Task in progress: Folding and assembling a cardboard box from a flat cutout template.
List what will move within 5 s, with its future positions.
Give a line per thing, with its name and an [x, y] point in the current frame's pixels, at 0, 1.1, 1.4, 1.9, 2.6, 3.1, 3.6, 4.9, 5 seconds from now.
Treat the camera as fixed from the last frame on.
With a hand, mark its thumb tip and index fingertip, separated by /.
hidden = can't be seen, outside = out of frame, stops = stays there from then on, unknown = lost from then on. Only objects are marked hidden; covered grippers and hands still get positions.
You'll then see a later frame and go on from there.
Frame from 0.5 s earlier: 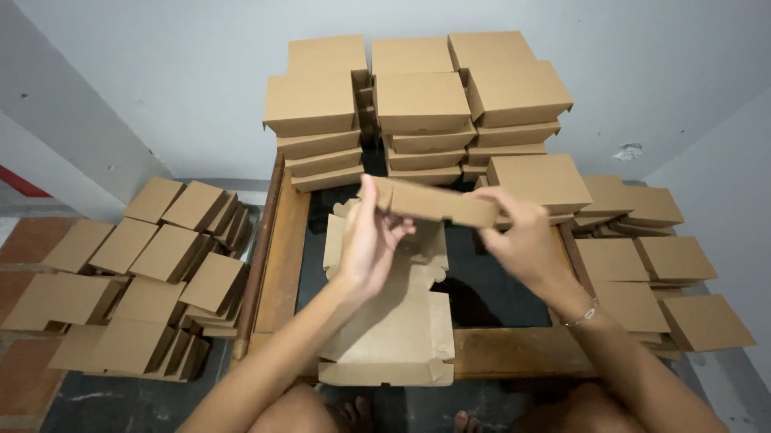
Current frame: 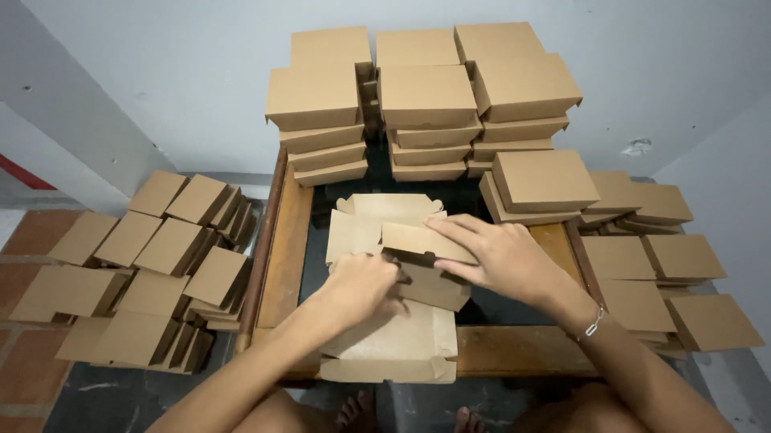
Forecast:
brown cardboard clamshell box: [428, 261] [419, 237] [420, 247] [423, 240] [440, 236] [440, 239] [442, 245] [427, 224] [431, 226]
left hand: [405, 313]/[388, 282] [431, 285]/[400, 198] [420, 262]/[408, 193] [413, 246]/[426, 199] [439, 238]/[443, 213] [446, 256]/[444, 228] [409, 215]/[421, 207] [431, 247]/[383, 182] [429, 261]/[386, 186]
right hand: [443, 260]/[436, 224] [430, 265]/[428, 216] [429, 273]/[424, 210] [440, 264]/[433, 195] [460, 253]/[450, 198] [465, 267]/[457, 201] [457, 290]/[447, 212] [434, 259]/[449, 190] [439, 260]/[450, 193]

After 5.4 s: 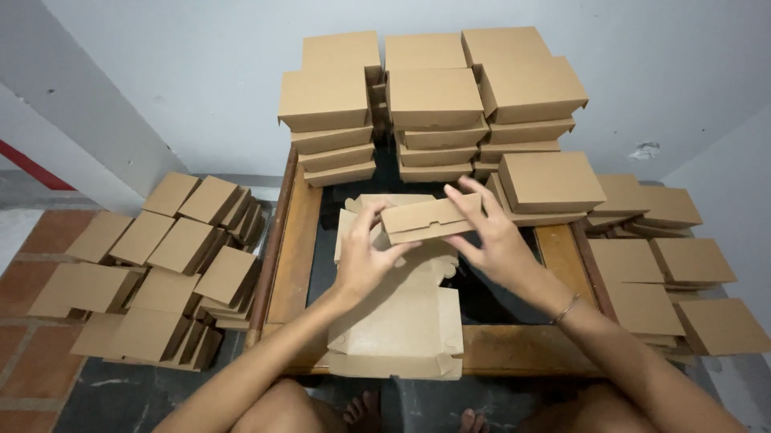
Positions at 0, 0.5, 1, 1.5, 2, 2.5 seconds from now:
brown cardboard clamshell box: [431, 221] [420, 231] [445, 216] [551, 160] stops
left hand: [424, 245]/[397, 209] [424, 254]/[406, 203] [429, 245]/[418, 201] [428, 251]/[422, 210] [436, 274]/[438, 247] [383, 242]/[362, 208]
right hand: [443, 238]/[445, 187] [434, 246]/[415, 212] [467, 230]/[468, 190] [526, 199]/[544, 161] [511, 188]/[532, 161] [465, 213]/[469, 180]

